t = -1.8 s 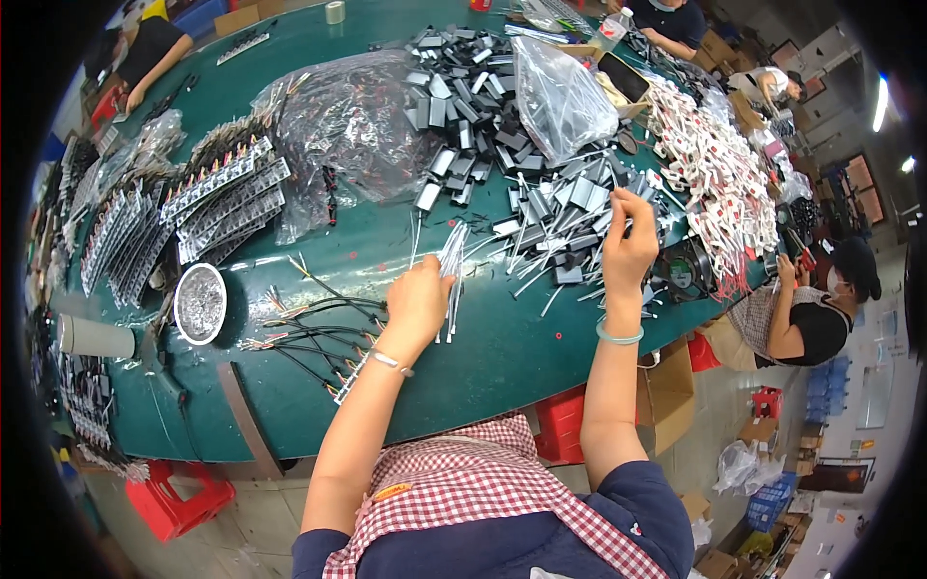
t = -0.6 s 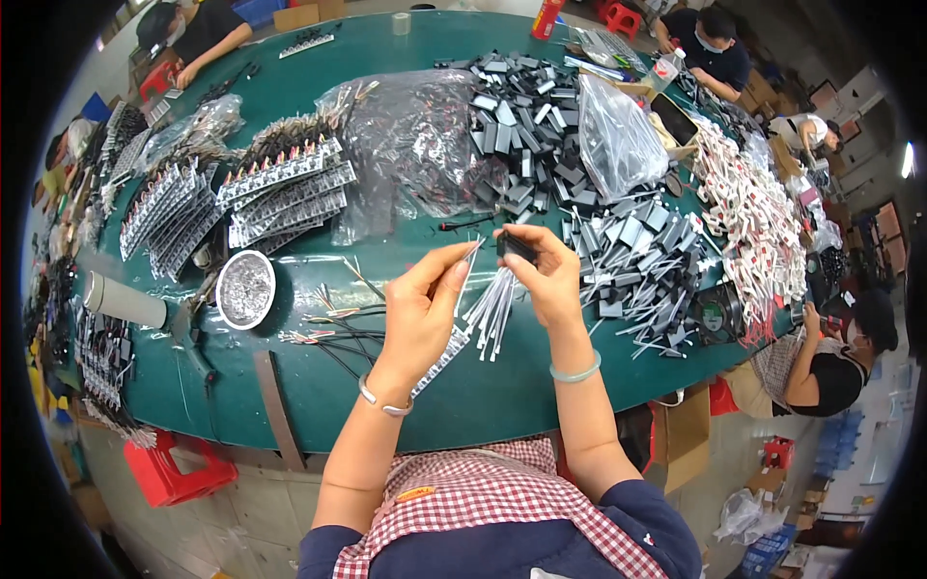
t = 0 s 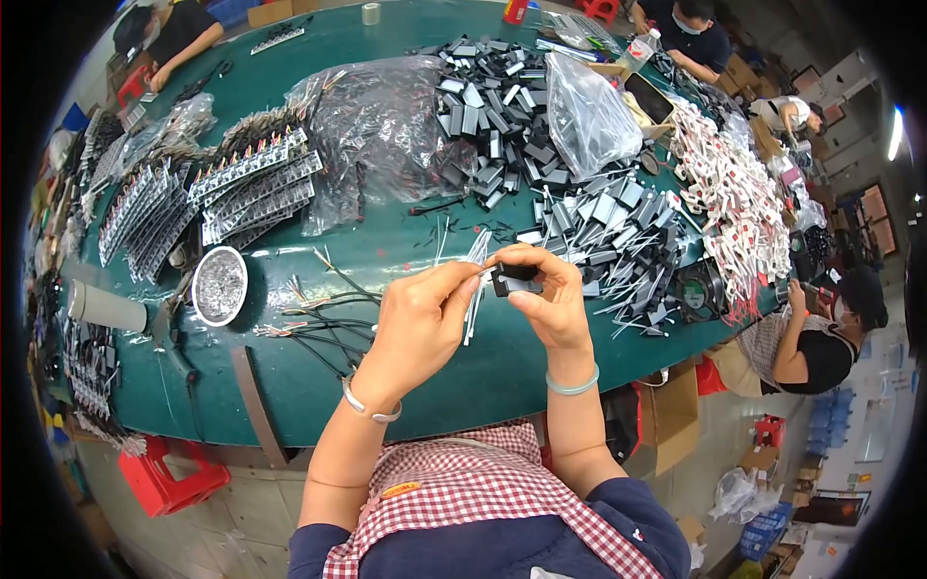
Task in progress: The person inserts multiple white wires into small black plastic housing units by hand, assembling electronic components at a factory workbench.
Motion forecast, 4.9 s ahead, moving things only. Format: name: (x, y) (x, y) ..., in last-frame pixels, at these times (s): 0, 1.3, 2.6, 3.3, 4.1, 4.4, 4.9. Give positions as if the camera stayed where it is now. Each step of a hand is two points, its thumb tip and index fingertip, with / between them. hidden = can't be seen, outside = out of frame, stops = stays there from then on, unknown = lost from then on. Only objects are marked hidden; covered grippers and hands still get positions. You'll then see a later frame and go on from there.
thin white wires: (482, 271) (481, 293) (518, 271) (501, 284) (504, 285) (499, 275) (497, 277)
left hand: (472, 280)/(479, 268) (489, 294)/(484, 301) (511, 281)/(504, 287) (512, 288)/(502, 278) (505, 296)/(502, 292) (497, 288)/(491, 287) (501, 291)/(494, 291)
right hand: (511, 299)/(502, 258) (522, 294)/(530, 270) (537, 284)/(539, 276) (520, 283)/(519, 285) (513, 290)/(517, 294) (526, 283)/(529, 285) (509, 289)/(512, 281)

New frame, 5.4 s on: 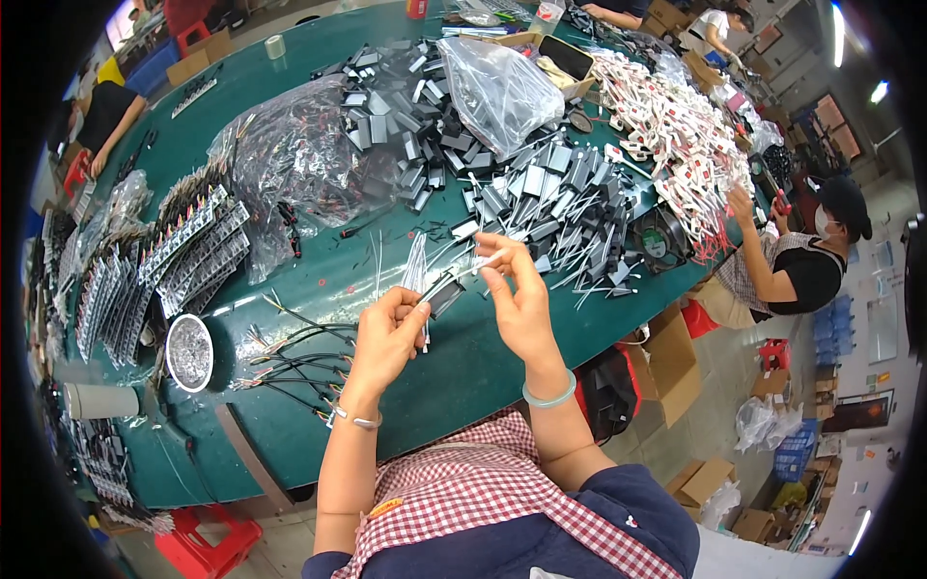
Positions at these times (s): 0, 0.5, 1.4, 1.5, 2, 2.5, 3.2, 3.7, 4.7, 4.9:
small black plastic housing: (445, 295) (500, 267) hidden hidden hidden hidden hidden hidden hidden hidden
small black plastic housing: hidden hidden hidden (415, 181) (413, 223) (434, 258) (447, 288) (453, 295) (437, 317) (444, 298)
thin white wires: (458, 274) (538, 232) hidden hidden hidden hidden hidden hidden hidden hidden
thin white wires: hidden hidden (378, 249) (372, 247) (384, 252) (413, 275) (413, 285) (415, 292) (414, 308) (449, 272)
left hand: (428, 305)/(424, 310) (443, 286)/(442, 293) (377, 266)/(377, 271) (361, 261)/(366, 260) (386, 253)/(392, 241) (412, 281)/(416, 273) (406, 296)/(404, 292) (406, 311)/(410, 302) (421, 315)/(423, 328) (424, 305)/(418, 308)
right hand: (476, 273)/(481, 270) (563, 214)/(555, 214) (433, 187)/(438, 174) (415, 188)/(424, 170) (414, 250)/(416, 228) (441, 266)/(438, 244) (444, 307)/(433, 270) (449, 316)/(434, 285) (432, 309)/(426, 302) (496, 242)/(489, 247)

